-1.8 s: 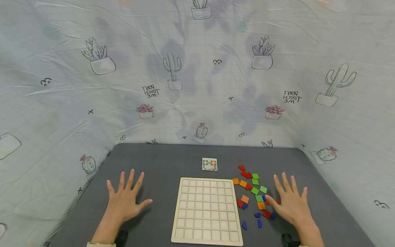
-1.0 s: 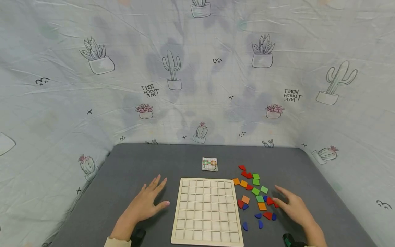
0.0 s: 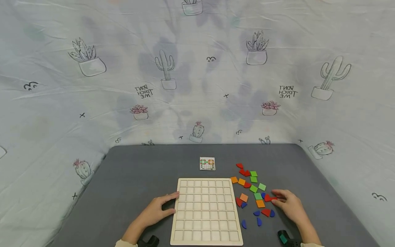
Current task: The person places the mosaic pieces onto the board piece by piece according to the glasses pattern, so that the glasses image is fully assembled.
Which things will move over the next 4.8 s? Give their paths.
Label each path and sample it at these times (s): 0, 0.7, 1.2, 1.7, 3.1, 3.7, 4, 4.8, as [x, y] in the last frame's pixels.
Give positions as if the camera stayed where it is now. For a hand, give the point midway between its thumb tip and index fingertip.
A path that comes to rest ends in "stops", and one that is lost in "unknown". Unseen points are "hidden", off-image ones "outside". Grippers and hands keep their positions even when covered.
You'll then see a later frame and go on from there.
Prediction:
red quarter-circle tile: [273, 198] [275, 199] [275, 199] [275, 199] hidden [280, 196] [275, 195] [255, 194]
right hand: [271, 199] [273, 202] [273, 203] [273, 201] [275, 200] [278, 198] [273, 197] [255, 193]

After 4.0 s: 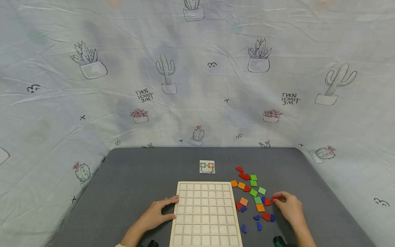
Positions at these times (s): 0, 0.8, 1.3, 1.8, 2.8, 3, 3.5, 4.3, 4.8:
red quarter-circle tile: [275, 199] [255, 198] [242, 195] [233, 194] [231, 193] [232, 193] [230, 193] [228, 197] [227, 196]
right hand: [273, 201] [255, 197] [241, 194] [232, 193] [230, 192] [230, 191] [227, 191] [222, 195] [221, 194]

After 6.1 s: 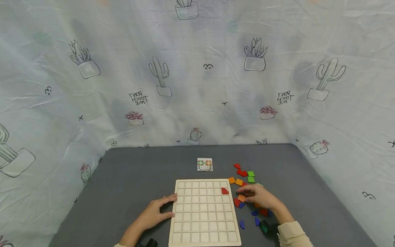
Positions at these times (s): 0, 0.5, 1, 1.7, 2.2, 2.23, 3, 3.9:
pale orange square tile: [242, 198] [241, 198] [240, 197] [232, 191] [219, 191] stops
right hand: [238, 197] [238, 199] [238, 199] [230, 194] [216, 193] [216, 194] [214, 195] [235, 191]

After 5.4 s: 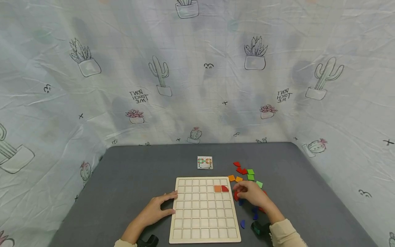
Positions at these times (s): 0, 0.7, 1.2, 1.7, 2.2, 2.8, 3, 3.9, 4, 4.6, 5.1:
red quarter-circle tile: [236, 196] [219, 190] [211, 189] stops
bright orange square tile: [239, 179] [239, 179] [239, 179] [239, 179] [239, 179] hidden hidden [239, 181] [239, 181] [238, 180] [232, 184]
right hand: [234, 195] [217, 187] [209, 189] [208, 190] [208, 190] [224, 181] [231, 180] [236, 182] [236, 182] [235, 182] [228, 186]

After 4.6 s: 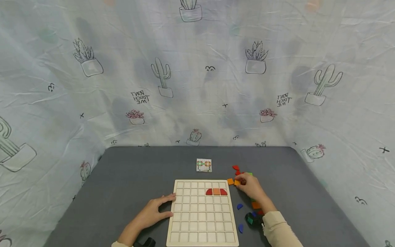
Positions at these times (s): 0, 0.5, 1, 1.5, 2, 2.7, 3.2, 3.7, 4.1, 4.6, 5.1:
bright orange square tile: [237, 183] [231, 187] [217, 194] [210, 199] stops
right hand: [234, 185] [227, 188] [213, 196] [206, 201] [205, 202] [206, 200] [221, 193] [245, 192] [261, 196] stops

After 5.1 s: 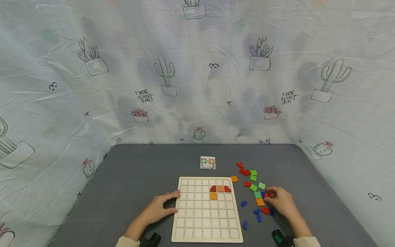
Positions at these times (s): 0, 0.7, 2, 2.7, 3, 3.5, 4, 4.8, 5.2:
red quarter-circle tile: [267, 196] [268, 195] [225, 200] [215, 203] stops
right hand: [265, 197] [265, 196] [222, 199] [212, 203] [211, 203] [212, 204] [212, 204] [251, 197] [260, 203]

